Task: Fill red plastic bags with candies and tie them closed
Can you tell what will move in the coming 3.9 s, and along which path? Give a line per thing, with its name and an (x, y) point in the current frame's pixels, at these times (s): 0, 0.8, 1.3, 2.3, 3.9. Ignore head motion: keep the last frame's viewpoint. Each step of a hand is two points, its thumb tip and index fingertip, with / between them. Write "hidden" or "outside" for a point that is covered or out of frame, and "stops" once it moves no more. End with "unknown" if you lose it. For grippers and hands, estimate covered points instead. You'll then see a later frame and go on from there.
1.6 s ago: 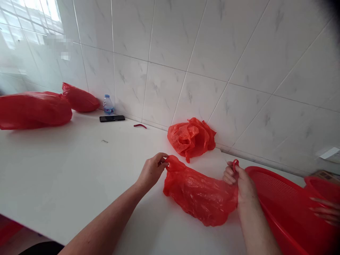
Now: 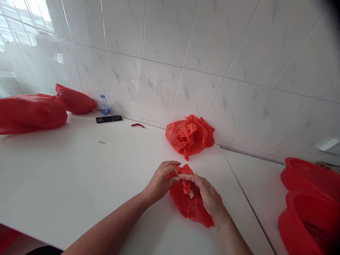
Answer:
red plastic bag: (190, 198) (199, 190) (207, 189) (71, 149) (71, 149)
left hand: (178, 178)/(178, 179) (181, 184)/(177, 186) (170, 168)/(170, 168) (123, 151)/(113, 145) (138, 156)/(136, 152)

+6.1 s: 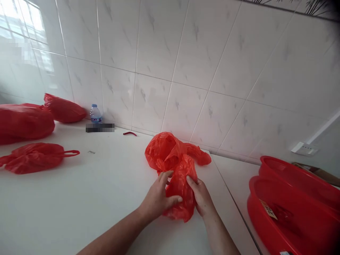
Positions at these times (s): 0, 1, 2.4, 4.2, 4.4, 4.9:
red plastic bag: (181, 188) (166, 176) (182, 207) (174, 196) (177, 198) (179, 194)
left hand: (177, 197)/(175, 175) (165, 177)/(162, 177) (188, 245)/(202, 222) (157, 170)/(159, 165) (162, 197)/(170, 196) (157, 184)/(161, 176)
right hand: (188, 177)/(182, 178) (184, 182)/(187, 188) (195, 178)/(198, 183) (194, 189)/(194, 194) (195, 182)/(193, 182) (202, 184)/(196, 179)

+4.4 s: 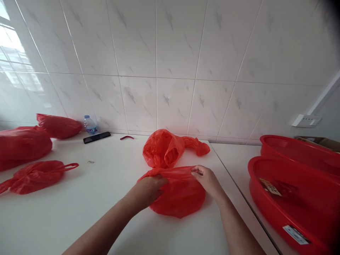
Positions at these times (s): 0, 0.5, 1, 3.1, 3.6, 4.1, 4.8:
handful of wrapped candies: (279, 188) (279, 188) (279, 188) hidden hidden (263, 155) (175, 186)
left hand: (161, 193)/(169, 191) (155, 182)/(159, 173) (161, 172)/(161, 174) (158, 169)/(162, 172) (157, 168)/(161, 173) (156, 169)/(161, 173) (154, 169)/(162, 170)
right hand: (193, 173)/(191, 173) (200, 174)/(194, 170) (188, 177)/(192, 173) unknown

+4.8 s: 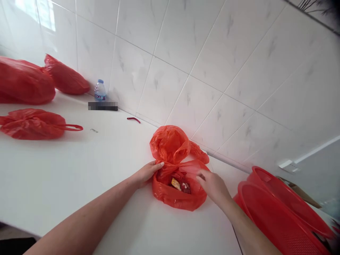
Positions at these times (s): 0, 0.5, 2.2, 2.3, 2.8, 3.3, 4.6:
red plastic bag: (180, 186) (181, 188) (184, 193) (185, 193) (184, 194) (183, 199) (184, 198)
left hand: (166, 163)/(170, 166) (164, 172)/(167, 164) (176, 181)/(175, 169) (178, 193)/(177, 161) (177, 176)/(177, 178) (176, 183)/(184, 178) (173, 181)/(173, 183)

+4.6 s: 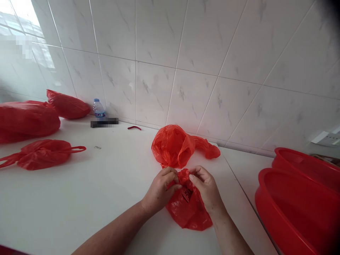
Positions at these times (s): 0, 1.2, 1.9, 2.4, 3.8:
red plastic bag: (189, 203) (187, 207) (158, 189) (67, 152) (72, 158)
left hand: (178, 184)/(177, 186) (181, 212)/(190, 183) (155, 179)/(151, 174) (92, 149)/(62, 154) (173, 167)/(171, 161)
right hand: (192, 174)/(190, 173) (181, 192)/(182, 194) (176, 181)/(176, 188) (196, 166)/(194, 167) (220, 187)/(216, 183)

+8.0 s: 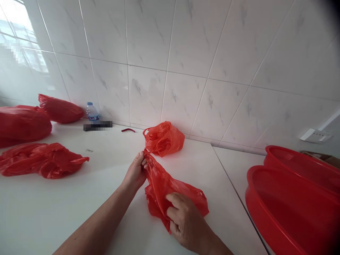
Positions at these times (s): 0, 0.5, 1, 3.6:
red plastic bag: (169, 193) (181, 183) (178, 192) (182, 185)
left hand: (145, 152)/(141, 161) (153, 154)/(148, 163) (176, 199)/(180, 182) (163, 170)/(163, 166)
right hand: (179, 215)/(177, 224) (187, 190)/(191, 176) unknown

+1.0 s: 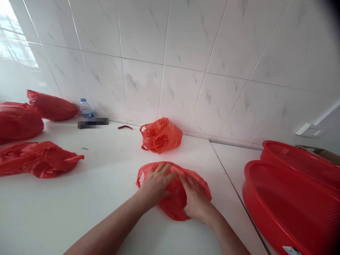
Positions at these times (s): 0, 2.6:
red plastic bag: (175, 189) (179, 182)
left hand: (174, 196)/(177, 179) (161, 168)/(160, 163)

